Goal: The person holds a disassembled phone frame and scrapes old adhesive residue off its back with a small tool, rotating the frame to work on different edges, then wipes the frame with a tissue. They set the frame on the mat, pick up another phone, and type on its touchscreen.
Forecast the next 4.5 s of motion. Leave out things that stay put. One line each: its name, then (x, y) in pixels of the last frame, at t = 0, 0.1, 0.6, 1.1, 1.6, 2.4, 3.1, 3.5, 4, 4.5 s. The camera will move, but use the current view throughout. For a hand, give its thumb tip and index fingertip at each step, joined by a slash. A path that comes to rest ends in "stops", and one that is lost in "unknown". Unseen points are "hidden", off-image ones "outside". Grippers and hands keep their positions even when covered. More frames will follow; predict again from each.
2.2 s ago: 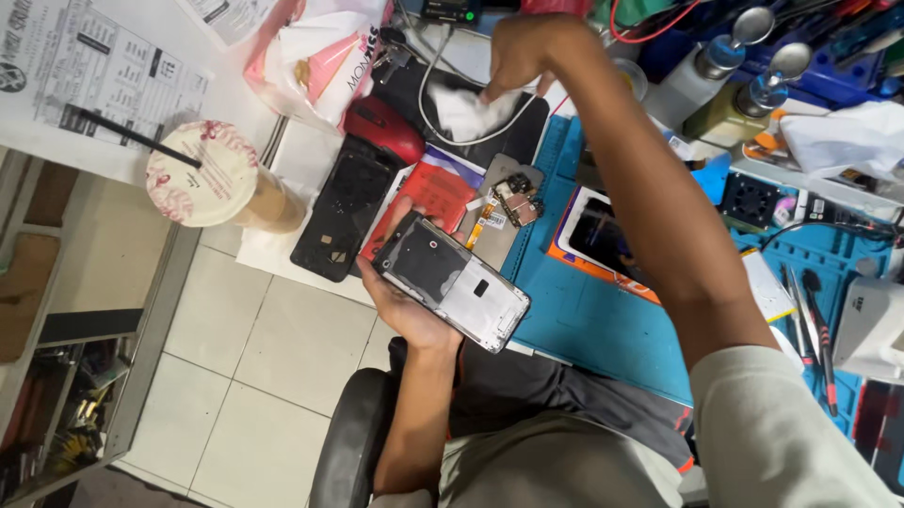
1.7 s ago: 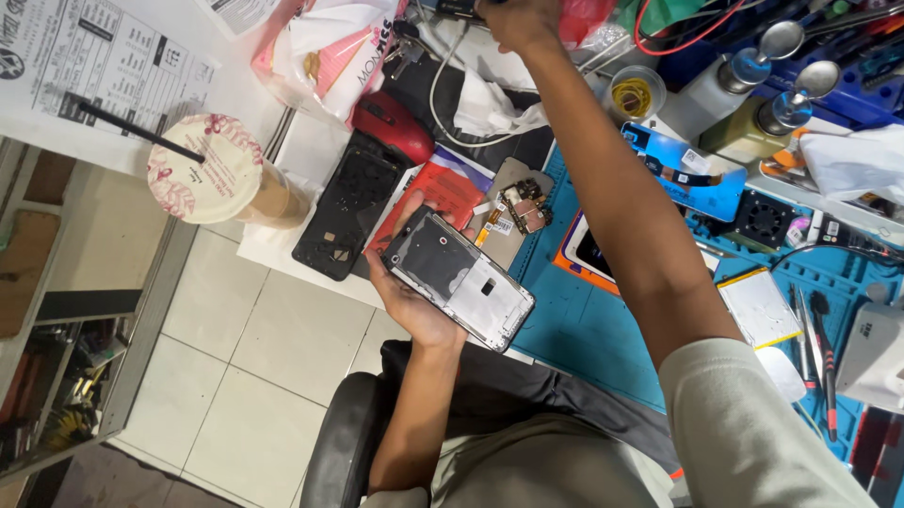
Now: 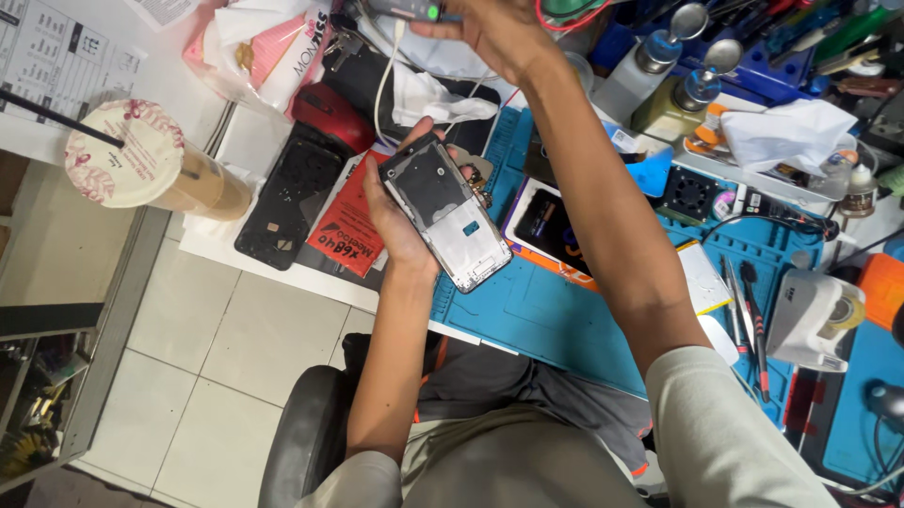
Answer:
disassembled phone frame: (445, 212) (447, 217) (453, 262) (410, 295) (408, 319) (412, 356) (405, 364) (403, 363) (397, 364) (395, 363)
black touchscreen smartphone: (405, 8) (401, 14) (412, 37) (399, 46) (407, 45) (411, 48) stops
white charging cable: (384, 138) (382, 141) (380, 159) (403, 179) stops
left hand: (366, 156)/(429, 121) (369, 164)/(431, 127) (360, 233)/(415, 176) (328, 317)/(343, 211) (339, 378)/(339, 242) (388, 452)/(320, 304) (450, 452)/(293, 322) (447, 443)/(292, 321) (441, 450)/(283, 326) (436, 441)/(283, 322)
right hand: outside (437, 14)/(437, 12) (448, 22)/(427, 3) (410, 54)/(413, 3) (438, 19)/(421, 5) (430, 35)/(422, 28) (423, 60)/(421, 30) stops

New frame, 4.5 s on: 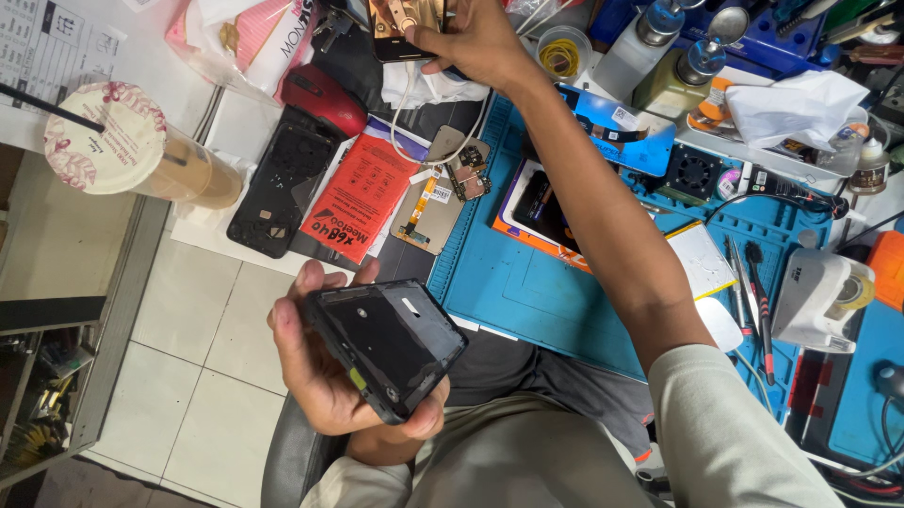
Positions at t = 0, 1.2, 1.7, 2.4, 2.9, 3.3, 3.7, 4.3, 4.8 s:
disassembled phone frame: (386, 346) (508, 285) stops
black touchscreen smartphone: (408, 23) (463, 74) (489, 81) (482, 77) (479, 81) stops
white charging cable: (404, 157) (481, 246) (496, 254) stops
left hand: (431, 425)/(273, 307) (477, 318)/(446, 236) (463, 276)/(447, 233) (457, 143)/(450, 76) (454, 133)/(446, 72) (452, 148)/(444, 82) (456, 137)/(443, 85) (452, 136)/(442, 82) (448, 146)/(437, 83)
right hand: (413, 35)/(412, 3) (498, 151)/(483, 13) (508, 154)/(508, 32) (513, 142)/(503, 36) (507, 147)/(497, 41) (507, 127)/(497, 45) (501, 163)/(494, 56) (498, 143)/(498, 49) (505, 154)/(500, 48)

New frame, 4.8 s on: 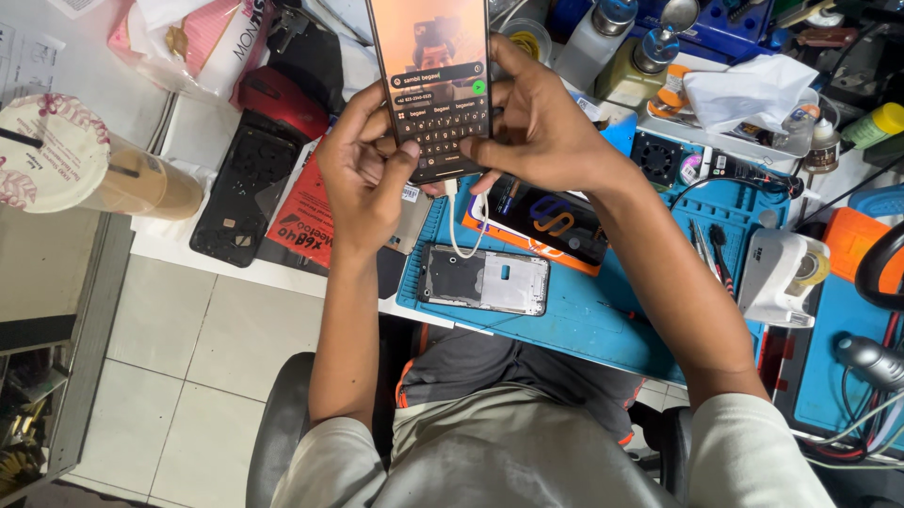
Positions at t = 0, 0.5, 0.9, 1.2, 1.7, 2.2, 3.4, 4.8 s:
right hand: (465, 149)/(453, 42) (459, 153)/(450, 39) (469, 147)/(455, 37) (477, 145)/(461, 39) (464, 152)/(453, 43) (461, 149)/(453, 43) (488, 96)/(459, 43) (479, 118)/(470, 15)

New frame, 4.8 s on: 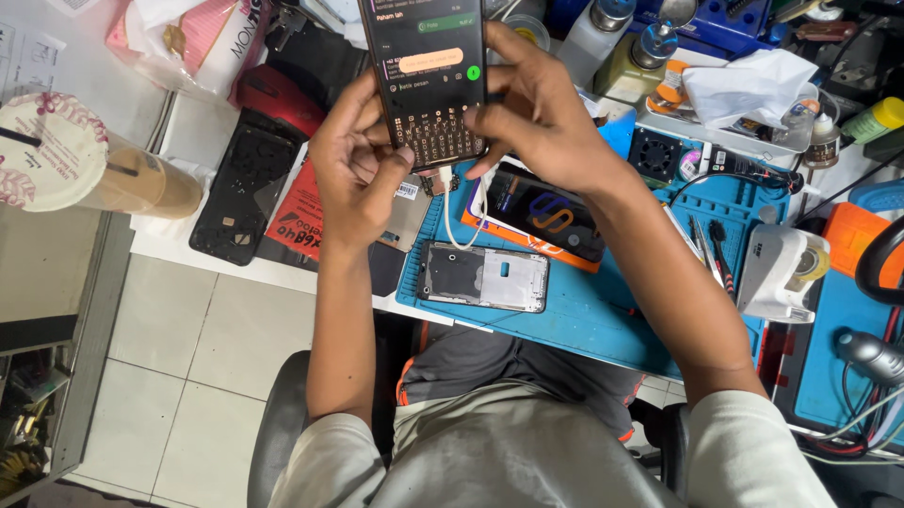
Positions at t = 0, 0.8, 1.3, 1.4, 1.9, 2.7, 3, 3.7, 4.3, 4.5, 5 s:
right hand: (473, 114)/(463, 12) (471, 127)/(452, 26) (455, 148)/(451, 35) (453, 137)/(448, 32) (457, 150)/(450, 35) (474, 141)/(471, 14) (466, 137)/(454, 30) (453, 147)/(446, 33) (456, 139)/(446, 33) (462, 132)/(450, 33) (465, 141)/(458, 29)

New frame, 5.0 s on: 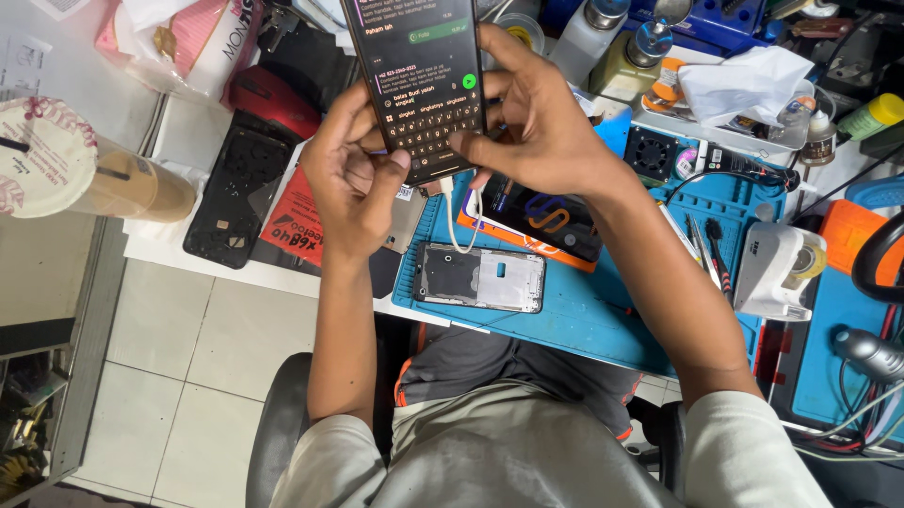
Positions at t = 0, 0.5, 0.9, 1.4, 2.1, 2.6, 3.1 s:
black touchscreen smartphone: (420, 79) (402, 77) (400, 77) (405, 80) (411, 78) (400, 79) (404, 81)
left hand: (401, 151)/(374, 72) (389, 103)/(373, 76) (379, 112)/(367, 74) (382, 139)/(363, 70) (394, 135)/(371, 77) (388, 104)/(374, 80) (375, 132)/(363, 74)
right hand: (458, 143)/(450, 30) (447, 152)/(433, 38) (457, 156)/(433, 37) (461, 153)/(438, 41) (443, 149)/(434, 38) (447, 158)/(427, 44) (464, 154)/(435, 38)

